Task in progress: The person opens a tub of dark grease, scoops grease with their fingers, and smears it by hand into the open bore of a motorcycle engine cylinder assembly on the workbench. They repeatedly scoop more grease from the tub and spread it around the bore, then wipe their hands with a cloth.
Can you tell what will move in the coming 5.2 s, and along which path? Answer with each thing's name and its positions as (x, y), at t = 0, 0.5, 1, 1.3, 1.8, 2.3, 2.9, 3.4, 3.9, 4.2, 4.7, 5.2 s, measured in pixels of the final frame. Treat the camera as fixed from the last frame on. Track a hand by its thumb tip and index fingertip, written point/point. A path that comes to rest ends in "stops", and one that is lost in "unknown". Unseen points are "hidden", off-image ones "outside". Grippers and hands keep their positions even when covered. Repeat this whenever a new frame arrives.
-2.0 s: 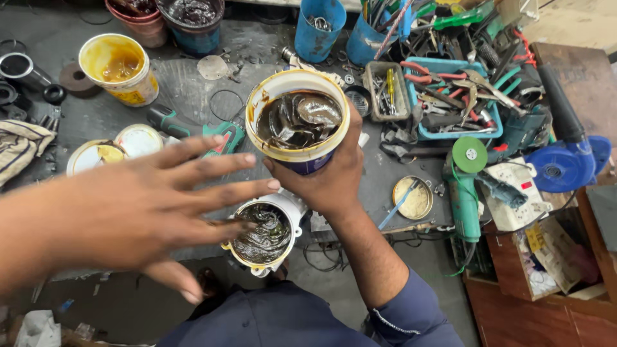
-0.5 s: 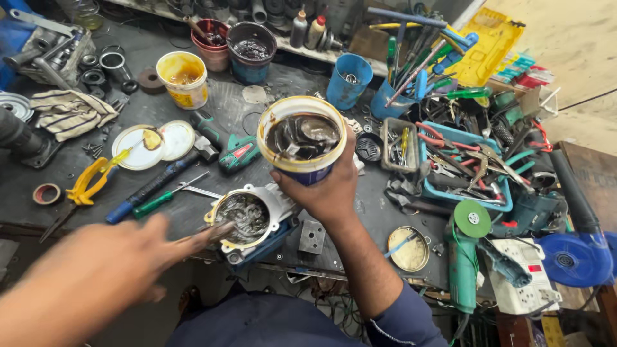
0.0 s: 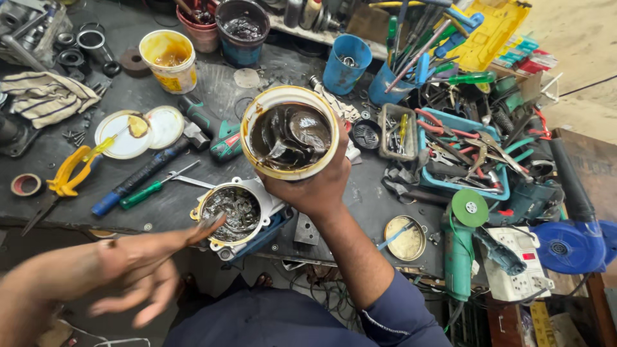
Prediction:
blue and white tub of dark grease: (290, 133) (291, 136) (279, 123) (273, 108) (284, 124) (276, 137) (276, 141) (278, 144) (279, 142) (278, 144) (285, 154) (296, 163)
left hand: (152, 238)/(212, 231) (138, 311)/(202, 237) (146, 239)/(200, 192) (117, 224)/(166, 191) (149, 196)/(210, 180) (187, 278)/(195, 227) (281, 286)/(221, 215) (303, 283)/(235, 222) (284, 292)/(244, 223) (261, 309)/(244, 222) (174, 305)/(214, 242) (138, 262)/(195, 203)
right hand: (258, 164)/(325, 111) (258, 163)/(328, 114) (252, 155)/(320, 101) (247, 142)/(312, 87) (255, 156)/(324, 101) (249, 169)/(318, 116) (250, 177)/(321, 121) (248, 175)/(321, 122) (250, 177)/(324, 123) (248, 179)/(323, 124) (254, 191)/(328, 133) (261, 204)/(335, 144)

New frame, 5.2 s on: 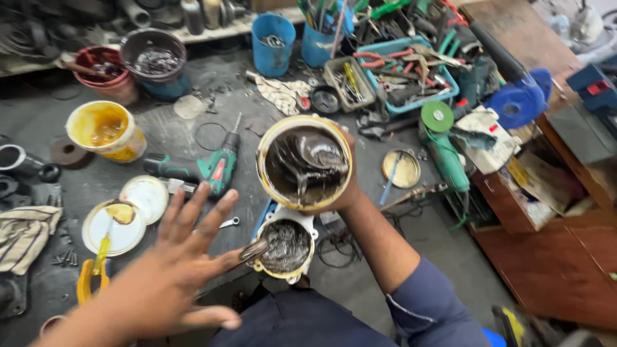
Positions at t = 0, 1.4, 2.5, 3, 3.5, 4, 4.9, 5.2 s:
blue and white tub of dark grease: (304, 163) (304, 166) (370, 242) (365, 221) (365, 217) (376, 202) (382, 182) (381, 172)
left hand: (242, 321)/(255, 248) (282, 318)/(265, 266) (311, 266)/(226, 225) (328, 267)/(257, 236) (356, 283)/(332, 269) (373, 255)/(339, 218) (412, 279)/(390, 216) (364, 293)/(321, 246)
right hand: (295, 213)/(329, 129) (295, 206)/(326, 128) (362, 221)/(364, 199) (351, 212)/(372, 180) (361, 203)/(381, 182) (364, 196)/(411, 185) (374, 176)/(419, 172) (363, 176)/(387, 147)

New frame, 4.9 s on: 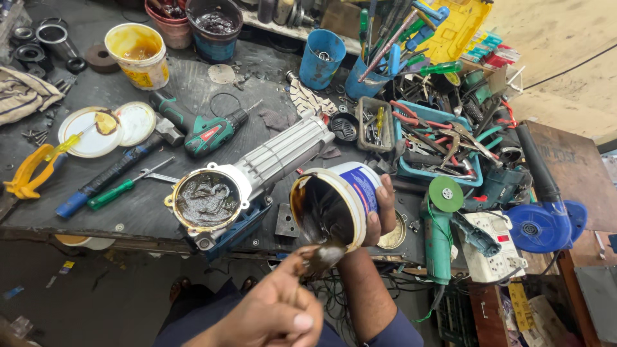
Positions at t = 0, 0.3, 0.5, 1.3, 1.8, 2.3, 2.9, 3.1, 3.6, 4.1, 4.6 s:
blue and white tub of dark grease: (335, 206) (348, 208) (351, 192) (305, 151) (300, 148) (300, 157) (313, 176) (313, 176) (311, 184) (293, 174) (286, 161)
left hand: (303, 319)/(328, 249) (249, 308)/(239, 237) (242, 269)/(202, 199) (263, 280)/(236, 198) (212, 260)/(222, 203) (189, 270)/(224, 195) (128, 229)/(191, 158) (86, 232)/(167, 154) (86, 260)/(163, 195) (101, 262)/(179, 173) (166, 315)/(156, 204)
right hand: (331, 199)/(374, 213) (329, 202)/(366, 185) (315, 213)/(343, 185) (283, 199)/(300, 144) (282, 197)/(297, 147) (287, 209)/(287, 163) (296, 226)/(294, 179) (294, 226)/(300, 176) (293, 236)/(306, 179) (283, 229)/(288, 164) (275, 213)/(275, 162)

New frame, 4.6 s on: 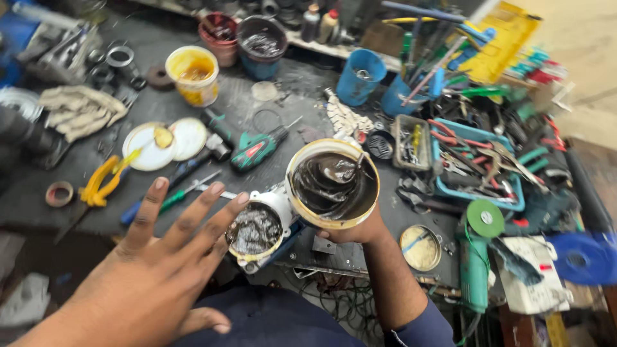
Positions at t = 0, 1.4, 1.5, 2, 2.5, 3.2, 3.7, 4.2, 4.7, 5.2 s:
blue and white tub of dark grease: (332, 184) (337, 207) (341, 208) (325, 273) outside outside outside outside outside outside
left hand: (234, 333)/(226, 230) (222, 315)/(222, 245) (219, 315)/(222, 246) (191, 314)/(216, 240) outside/(199, 298) (114, 290)/outside (82, 310)/outside outside outside outside/(177, 325)
right hand: (319, 234)/(321, 184) (311, 252)/(318, 211) (311, 249)/(327, 208) (280, 289)/(350, 260) (256, 340)/outside outside outside outside outside outside

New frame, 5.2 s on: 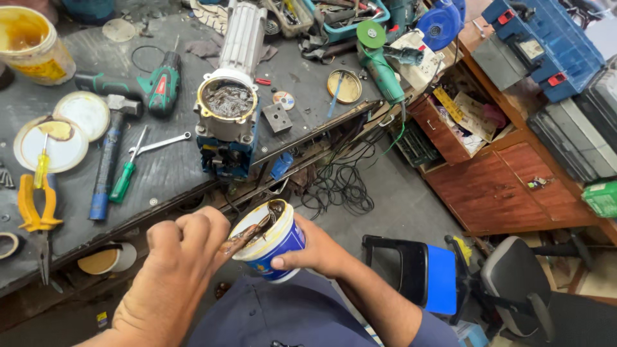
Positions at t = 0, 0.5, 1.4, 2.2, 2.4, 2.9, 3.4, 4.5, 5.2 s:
blue and white tub of dark grease: (269, 241) (296, 211) (351, 160) (350, 148) (345, 145) (347, 155) (343, 166) (336, 148) (337, 165)
left hand: (199, 253)/(219, 216) (268, 284)/(291, 205) (334, 224)/(338, 213) (353, 193)/(330, 144) (350, 192)/(324, 161) (364, 204)/(347, 151) (351, 179)/(328, 132) (338, 214)/(323, 172) (299, 195)/(327, 172)
right hand: (278, 264)/(265, 219) (295, 252)/(296, 190) (339, 162)/(336, 139) (341, 154)/(369, 123) (336, 153)/(365, 123) (336, 180)/(356, 126) (336, 193)/(344, 139) (333, 182)/(335, 134) (333, 189)/(339, 135)

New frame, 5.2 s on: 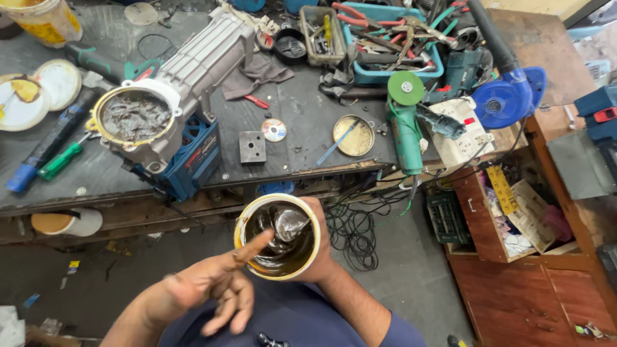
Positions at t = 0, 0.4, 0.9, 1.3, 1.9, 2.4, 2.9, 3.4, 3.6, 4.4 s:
blue and white tub of dark grease: (277, 236) (287, 233) (288, 216) (301, 198) (262, 243) (98, 252) (62, 206) (54, 186) outside outside
white tub lid with grease smear: (20, 102) (20, 102) (20, 102) (20, 102) (20, 102) (20, 102) (50, 100) outside outside outside
left hand: (156, 275)/(263, 239) (145, 240)/(259, 238) (229, 244)/(247, 195) (197, 243)/(249, 202) (203, 268)/(190, 204) outside (57, 125)/(23, 51) outside outside outside
right hand: (262, 262)/(292, 201) (270, 260)/(295, 200) (269, 245)/(298, 187) (289, 225)/(306, 178) (263, 286)/(267, 209) (111, 291)/(109, 206) (34, 247)/(87, 176) (24, 234)/(90, 171) (2, 224)/(68, 159) outside

